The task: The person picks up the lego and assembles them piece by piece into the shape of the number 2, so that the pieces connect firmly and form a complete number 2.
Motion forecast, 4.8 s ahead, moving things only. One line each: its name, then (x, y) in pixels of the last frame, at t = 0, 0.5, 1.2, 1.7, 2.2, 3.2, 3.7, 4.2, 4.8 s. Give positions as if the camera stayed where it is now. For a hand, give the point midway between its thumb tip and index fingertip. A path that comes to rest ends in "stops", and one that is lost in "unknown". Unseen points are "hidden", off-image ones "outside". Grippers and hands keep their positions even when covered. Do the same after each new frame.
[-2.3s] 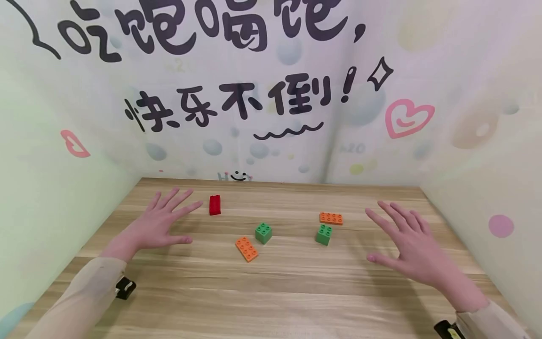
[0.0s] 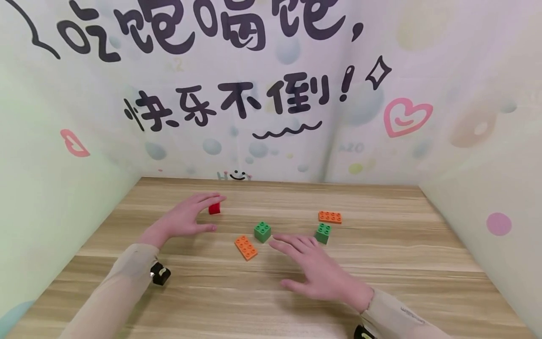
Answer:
flat orange lego plate: (246, 248) (246, 248) (246, 248) (245, 248) (258, 258) (267, 267) (268, 267) (272, 268) (281, 265)
left hand: (221, 212) (223, 211) (226, 211) (234, 211) (234, 213) (243, 214) (249, 218) (250, 220) (255, 223)
right hand: (273, 262) (262, 261) (253, 266) (254, 266) (264, 270) (271, 268) (270, 268) (277, 269) (287, 264)

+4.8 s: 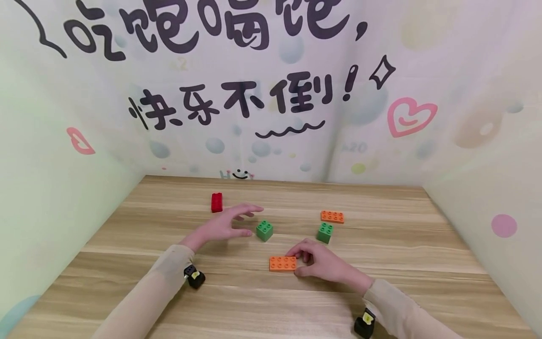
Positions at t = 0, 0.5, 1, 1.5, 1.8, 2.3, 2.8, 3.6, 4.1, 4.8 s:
left hand: (257, 222) (260, 223) (265, 226) (268, 226) (267, 227) (267, 227) (267, 228) (263, 229) stops

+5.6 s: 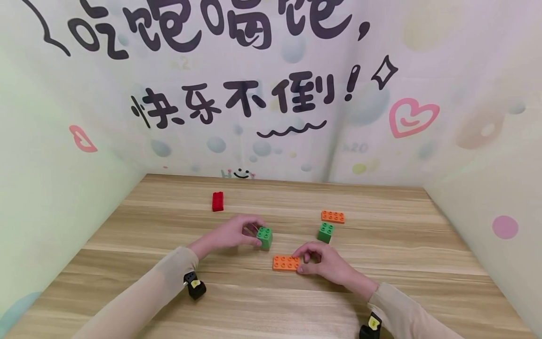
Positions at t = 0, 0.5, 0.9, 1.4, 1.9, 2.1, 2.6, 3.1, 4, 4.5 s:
green square lego brick: (264, 238) (269, 243) (272, 246) (275, 246) (277, 246) (277, 247) (278, 250) stops
left hand: (265, 237) (270, 242) (273, 245) (275, 245) stops

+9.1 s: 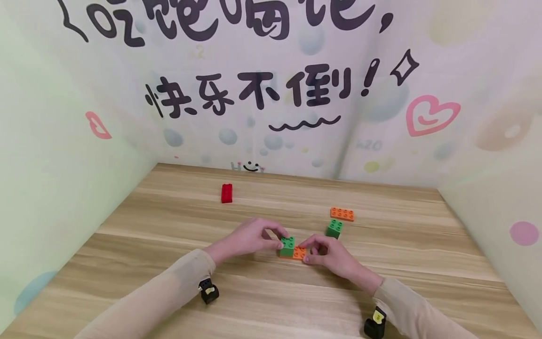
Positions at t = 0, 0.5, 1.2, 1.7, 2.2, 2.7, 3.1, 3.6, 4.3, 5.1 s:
left hand: (286, 242) (286, 242) (285, 242) (286, 241) (286, 241) (286, 240) (285, 240) (276, 227) (252, 202) (233, 189)

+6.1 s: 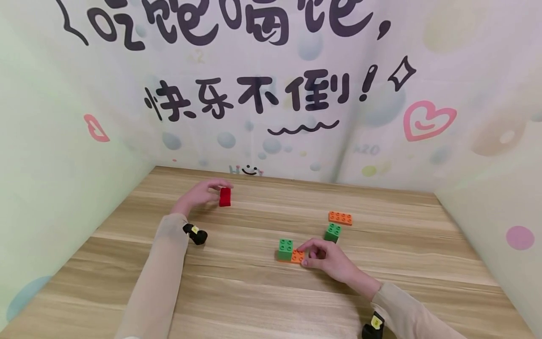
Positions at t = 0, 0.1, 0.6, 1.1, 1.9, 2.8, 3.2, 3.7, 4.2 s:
red lego piece: (225, 197) (226, 197) (226, 200) (231, 204) (234, 207) (234, 206) (238, 207) (247, 208) (260, 214)
left hand: (225, 191) (225, 193) (227, 197) (228, 203) (229, 204) (231, 205) (234, 207) (243, 209) (254, 214)

